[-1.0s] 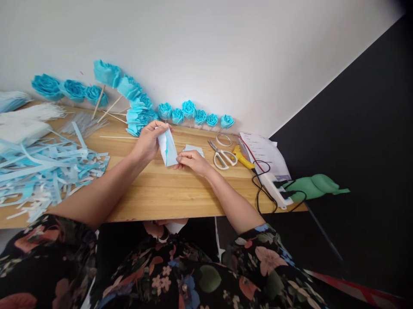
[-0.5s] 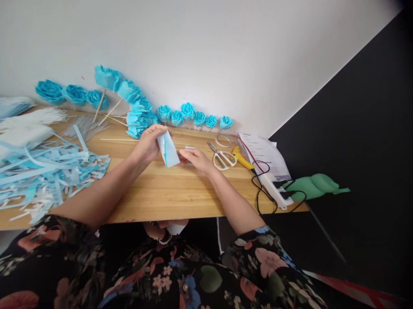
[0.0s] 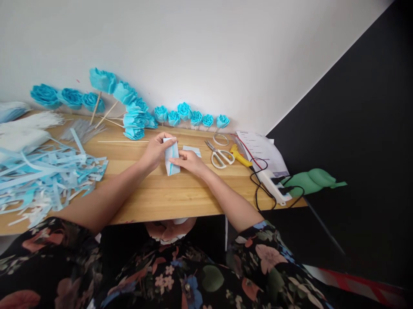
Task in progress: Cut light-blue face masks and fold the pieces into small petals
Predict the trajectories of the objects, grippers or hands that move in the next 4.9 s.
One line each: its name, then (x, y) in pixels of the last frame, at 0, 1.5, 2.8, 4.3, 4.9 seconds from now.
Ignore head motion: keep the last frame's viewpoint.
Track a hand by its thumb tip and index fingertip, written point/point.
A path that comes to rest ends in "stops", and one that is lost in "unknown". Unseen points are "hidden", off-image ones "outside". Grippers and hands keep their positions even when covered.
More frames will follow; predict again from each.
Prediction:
light-blue and white face mask piece: (172, 157) (167, 132) (151, 120) (158, 123) (158, 124)
white-handled scissors: (218, 154) hidden (190, 145) (187, 153) (186, 153)
left hand: (176, 139)/(172, 141) (169, 129)/(166, 133) (159, 124)/(153, 118) (163, 129)/(160, 125) (166, 129)/(163, 131)

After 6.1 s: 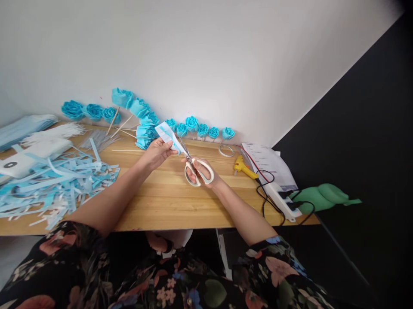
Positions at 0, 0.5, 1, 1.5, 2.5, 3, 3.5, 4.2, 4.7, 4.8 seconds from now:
light-blue and white face mask piece: (168, 136) (168, 137) (168, 136) (170, 137) (173, 141) (172, 140) (174, 139) (175, 142) (178, 144) (178, 144)
left hand: (176, 142)/(175, 139) (176, 142)/(175, 138) (172, 137)/(171, 140) (173, 137)/(174, 142) (179, 143)/(180, 145) (178, 142)/(178, 145) (174, 139)/(175, 141) (177, 141)/(179, 145) (179, 145)/(182, 147) (179, 145)/(182, 147)
right hand: (193, 160)/(182, 162) (191, 161)/(181, 162) (191, 160)/(181, 161) (192, 163)/(181, 152) (193, 160)/(186, 147) (190, 161)/(186, 147) stops

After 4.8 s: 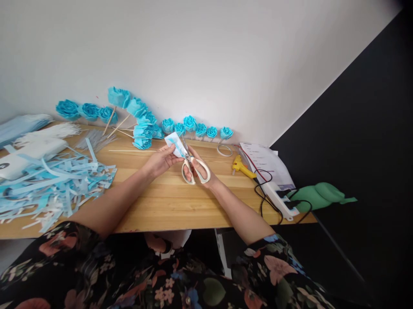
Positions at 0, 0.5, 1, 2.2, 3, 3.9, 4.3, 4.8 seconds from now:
light-blue and white face mask piece: (176, 144) (176, 144) (174, 144) (170, 143) (174, 147) (175, 148) (176, 149) (179, 152)
left hand: (177, 145)/(180, 147) (177, 145)/(180, 146) (176, 145)/(178, 146) (172, 139)/(175, 141) (179, 145)/(180, 148) (181, 147)/(183, 149) (182, 149)/(184, 151) (184, 152)/(187, 153)

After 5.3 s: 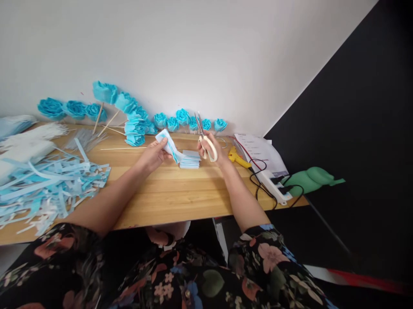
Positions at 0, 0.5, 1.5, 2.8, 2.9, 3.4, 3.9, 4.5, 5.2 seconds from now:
light-blue and white face mask piece: (168, 145) (171, 146) (176, 148) (191, 146) (192, 146) (189, 147) (175, 149) (186, 154) (193, 145)
white-handled scissors: (204, 142) (208, 152) (220, 154) stops
small blue mask offcut: hidden hidden hidden (164, 152) (152, 146) stops
left hand: (169, 137)/(171, 143) (165, 134)/(172, 139) (170, 141)/(170, 136) (161, 137)/(162, 131) (166, 139)/(169, 136) (180, 149)/(183, 154) (177, 147)/(176, 142) (187, 159)/(188, 145) (184, 156)/(175, 161)
right hand: (200, 140)/(197, 134) (203, 147)/(203, 146) (189, 149)/(192, 157) (199, 142)/(198, 142) (198, 142)/(198, 143) (195, 144)/(194, 141) (183, 156)/(178, 147) (190, 145)/(189, 146) (202, 138)/(201, 141)

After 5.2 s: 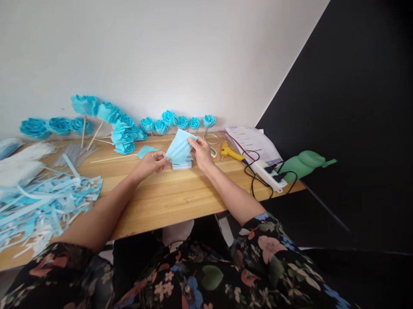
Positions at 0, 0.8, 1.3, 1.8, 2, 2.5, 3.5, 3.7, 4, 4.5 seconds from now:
light-blue and white face mask piece: (181, 146) (178, 144) (177, 145) (168, 151) (166, 151) (166, 158) (169, 153) (172, 156) stops
left hand: (173, 159)/(166, 164) (166, 150)/(164, 159) (163, 148)/(165, 153) (167, 150)/(166, 150) (165, 149)/(165, 148) (162, 152)/(164, 156) (169, 153)/(166, 154) (170, 155)/(167, 158) (170, 153)/(166, 158) (171, 155)/(167, 161)
right hand: (188, 138)/(189, 141) (188, 138)/(189, 139) (187, 140)/(188, 141) (177, 148)/(176, 150) (173, 154)/(173, 150) (178, 148)/(172, 143) (173, 154)/(171, 141) (173, 156)/(170, 150) (173, 155)/(172, 152) (173, 154)/(179, 158)

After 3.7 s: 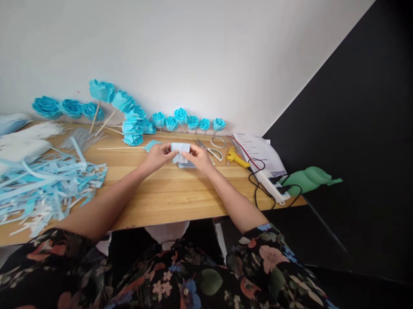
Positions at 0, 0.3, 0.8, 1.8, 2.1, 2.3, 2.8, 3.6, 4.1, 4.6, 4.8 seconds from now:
light-blue and white face mask piece: (181, 153) (181, 152) (183, 154) (184, 155) (186, 153) (186, 153) (186, 153) (177, 145) (185, 154) stops
left hand: (180, 151)/(175, 154) (180, 150)/(174, 154) (181, 152)/(174, 158) (181, 152)/(177, 158) (180, 152)/(178, 155) (179, 152)/(177, 156) (181, 152)/(179, 154) (174, 142)/(170, 145) (183, 151)/(178, 154) (180, 147)/(174, 156) (181, 148)/(175, 156)
right hand: (182, 153)/(179, 147) (182, 153)/(180, 150) (182, 151)/(187, 156) (181, 154)/(185, 155) (183, 151)/(186, 153) (184, 151)/(186, 151) (183, 151)/(186, 153) (184, 150)/(186, 151) stops

